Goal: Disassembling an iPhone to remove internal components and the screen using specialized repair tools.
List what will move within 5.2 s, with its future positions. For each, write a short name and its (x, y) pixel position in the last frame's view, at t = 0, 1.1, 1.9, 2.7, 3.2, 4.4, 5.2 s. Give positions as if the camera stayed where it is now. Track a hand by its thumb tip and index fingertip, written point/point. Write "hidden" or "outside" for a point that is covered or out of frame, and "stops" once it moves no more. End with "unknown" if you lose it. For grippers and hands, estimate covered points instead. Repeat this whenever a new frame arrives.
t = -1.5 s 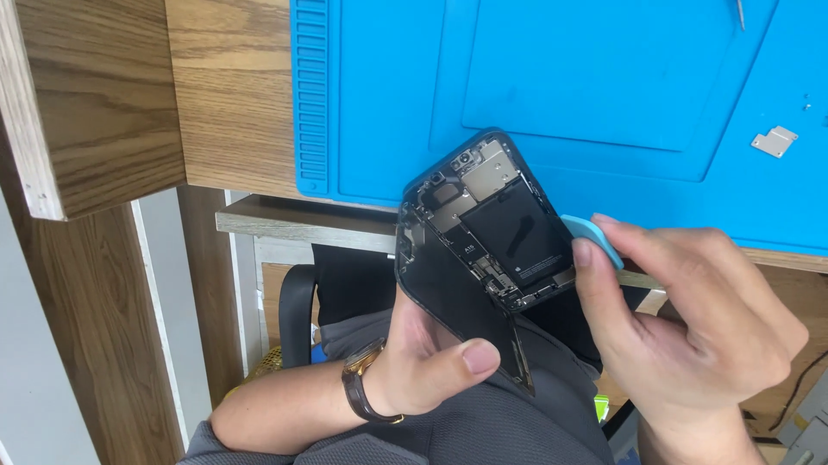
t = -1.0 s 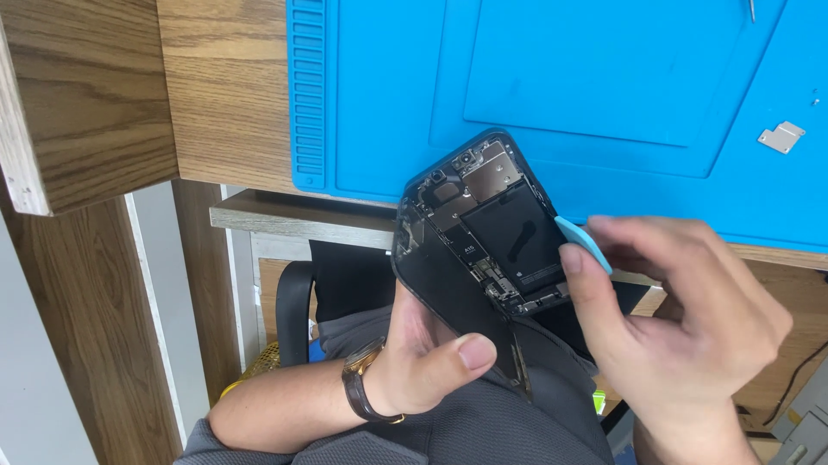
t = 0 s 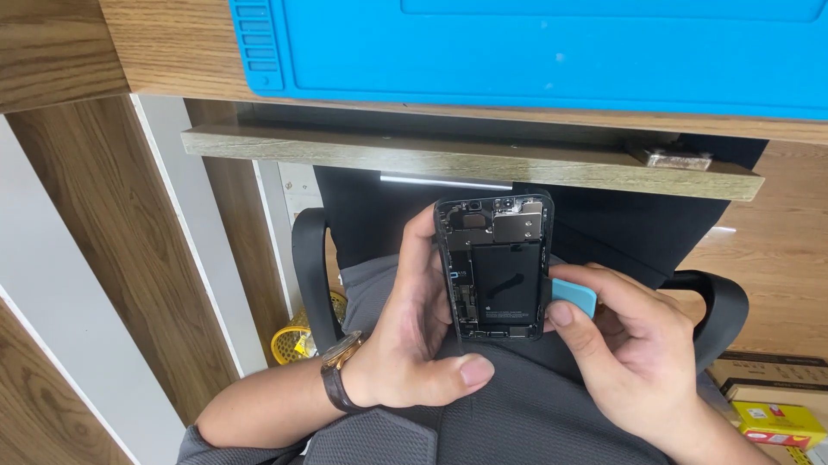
opened iPhone with attached screen: (494, 269) (495, 294) (501, 280) (512, 285) (514, 283) (517, 271) (513, 254)
light blue pry tool: (572, 296) (574, 308) (570, 299) (590, 295) (588, 287) (583, 288) (575, 291)
black phone battery: (506, 282) (509, 310) (516, 295) (524, 300) (525, 299) (531, 286) (527, 274)
left hand: (486, 362)/(467, 206) (491, 392)/(477, 236) (506, 383)/(474, 225) (515, 380)/(493, 228) (520, 383)/(501, 229) (524, 382)/(489, 212) (516, 377)/(475, 186)
right hand: (557, 305)/(545, 280) (558, 319)/(546, 300) (560, 298)/(576, 301) (569, 303)/(557, 307) (572, 298)/(559, 326) (570, 275)/(588, 310) (555, 309)/(544, 310)

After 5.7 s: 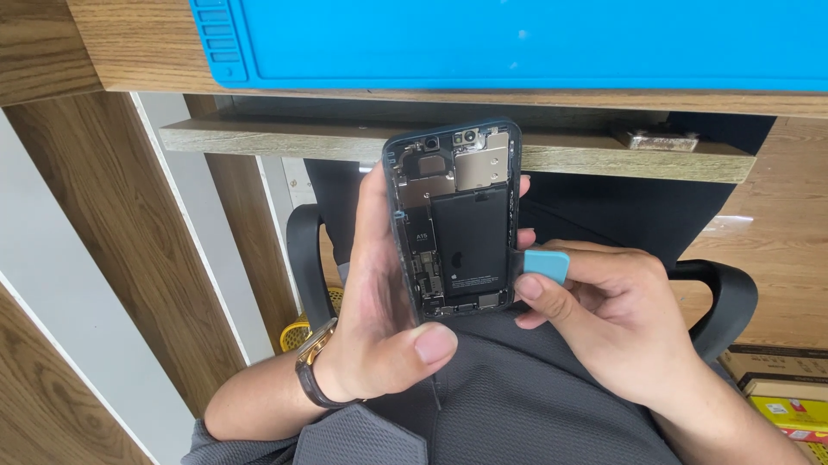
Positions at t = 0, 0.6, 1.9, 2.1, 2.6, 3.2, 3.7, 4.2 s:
black phone battery: (470, 240) (470, 239) (473, 242) (473, 243) (471, 241) (469, 245) (472, 253) (475, 258)
left hand: (441, 339)/(429, 149) (443, 340)/(436, 158) (444, 331)/(431, 149) (442, 330)/(432, 153) (436, 330)/(416, 146) (418, 325)/(424, 138) (418, 325)/(442, 149) (417, 324)/(446, 153)
right hand: (520, 283)/(523, 311) (524, 286)/(528, 319) (525, 287)/(519, 311) (528, 288)/(513, 305) (523, 284)/(506, 294) (527, 284)/(521, 248) (527, 286)/(520, 266) (520, 288)/(511, 281)

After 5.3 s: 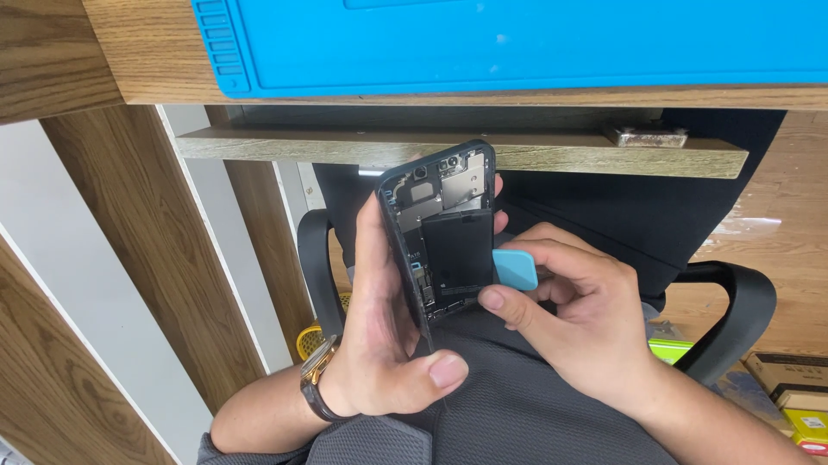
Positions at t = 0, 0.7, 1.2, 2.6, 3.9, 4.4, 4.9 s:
opened iPhone with attached screen: (444, 232) (447, 235) (446, 240) (403, 246) (373, 245) (379, 245) (358, 224)
light blue pry tool: (514, 269) (527, 279) (541, 282) (564, 286) (579, 332) (616, 367) (624, 328)
black phone battery: (459, 254) (475, 263) (485, 268) (502, 291) (555, 372) (625, 431) (556, 362)
wide white adhesive strip: hidden hidden hidden (449, 294) (461, 336) (488, 362) (388, 287)
left hand: (449, 364)/(423, 174) (469, 378)/(439, 182) (445, 373)/(419, 180) (342, 350)/(390, 166) (303, 343)/(376, 151) (313, 325)/(368, 154) (288, 312)/(314, 204)
right hand: (488, 291)/(489, 267) (471, 289)/(490, 282) (490, 295)/(497, 288) (505, 311)/(483, 306) (502, 357)/(527, 377) (533, 401)/(576, 429) (555, 377)/(552, 378)

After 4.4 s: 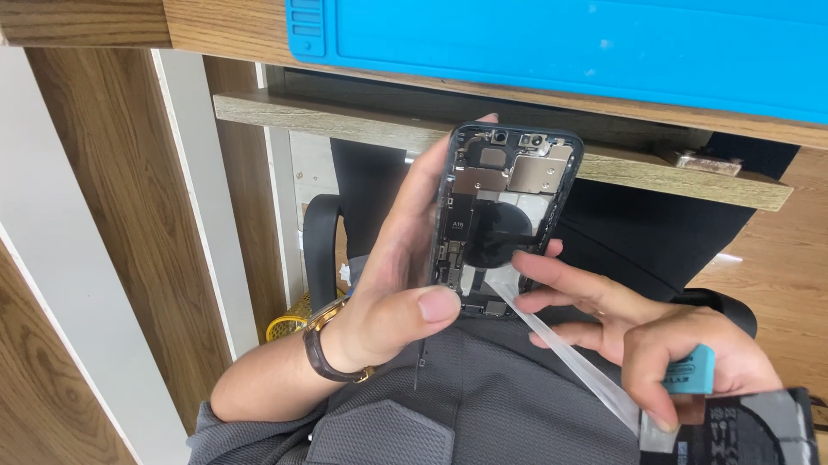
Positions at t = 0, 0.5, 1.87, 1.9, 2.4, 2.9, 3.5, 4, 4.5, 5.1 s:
opened iPhone with attached screen: (499, 222) (454, 202) hidden outside outside hidden outside outside outside outside
light blue pry tool: (687, 371) (703, 333) hidden hidden hidden hidden hidden hidden hidden hidden
black phone battery: (731, 430) (660, 358) hidden hidden hidden hidden hidden hidden hidden hidden
wide white adhesive strip: (569, 355) (480, 270) hidden hidden hidden hidden hidden hidden (428, 120) (379, 126)
left hand: (452, 296)/(473, 131) (380, 284)/(397, 176) unknown
right hand: (631, 396)/(664, 427) (674, 372)/(644, 375) unknown

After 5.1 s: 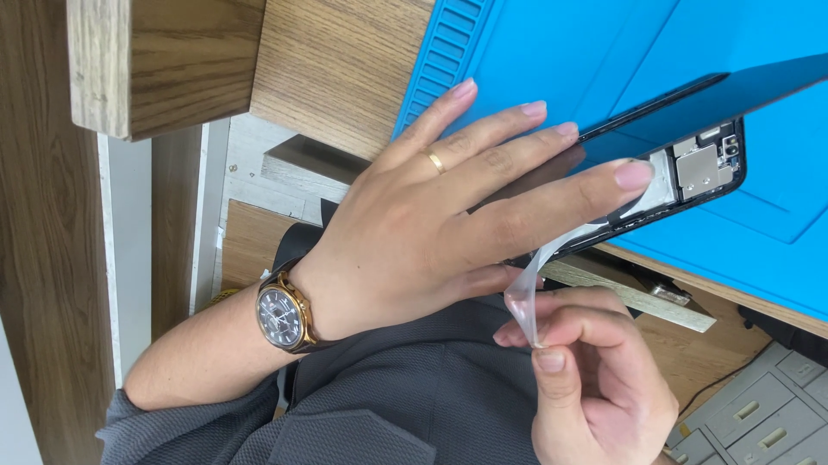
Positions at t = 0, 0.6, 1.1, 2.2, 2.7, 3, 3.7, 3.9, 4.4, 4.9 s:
opened iPhone with attached screen: (624, 161) (639, 177) (644, 175) (619, 151) (614, 145) (623, 150) (601, 142) (598, 144) (597, 139) (603, 139)
thin white adhesive strip: hidden hidden hidden (585, 257) (568, 270) (571, 270) (576, 271) (578, 272) (569, 294) (546, 290)
left hand: (567, 243)/(608, 183) (537, 276)/(620, 180) (550, 275)/(623, 182) (547, 268)/(607, 178) (566, 207)/(617, 180) (559, 248)/(611, 181) (568, 220)/(605, 176) (570, 234)/(605, 182) (558, 185)/(604, 178) (566, 193)/(602, 177)
right hand: (553, 342)/(536, 334) (464, 436)/(452, 458) (582, 233)/(597, 233) (625, 270)/(623, 275) (572, 287)/(584, 293) (582, 223)/(597, 211) (567, 248)/(579, 253) (561, 256)/(572, 258) (547, 270)/(545, 275) (550, 307)/(556, 303)

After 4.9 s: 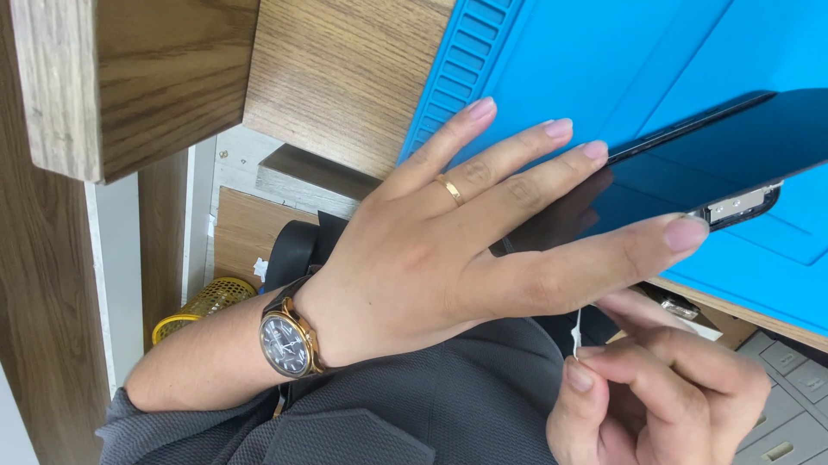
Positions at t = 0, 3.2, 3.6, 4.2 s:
opened iPhone with attached screen: (656, 185) (801, 128) (809, 114) (788, 104)
left hand: (604, 235)/(659, 234) (687, 189)/(784, 176) (721, 198)/(814, 165) (724, 191)/(797, 162)

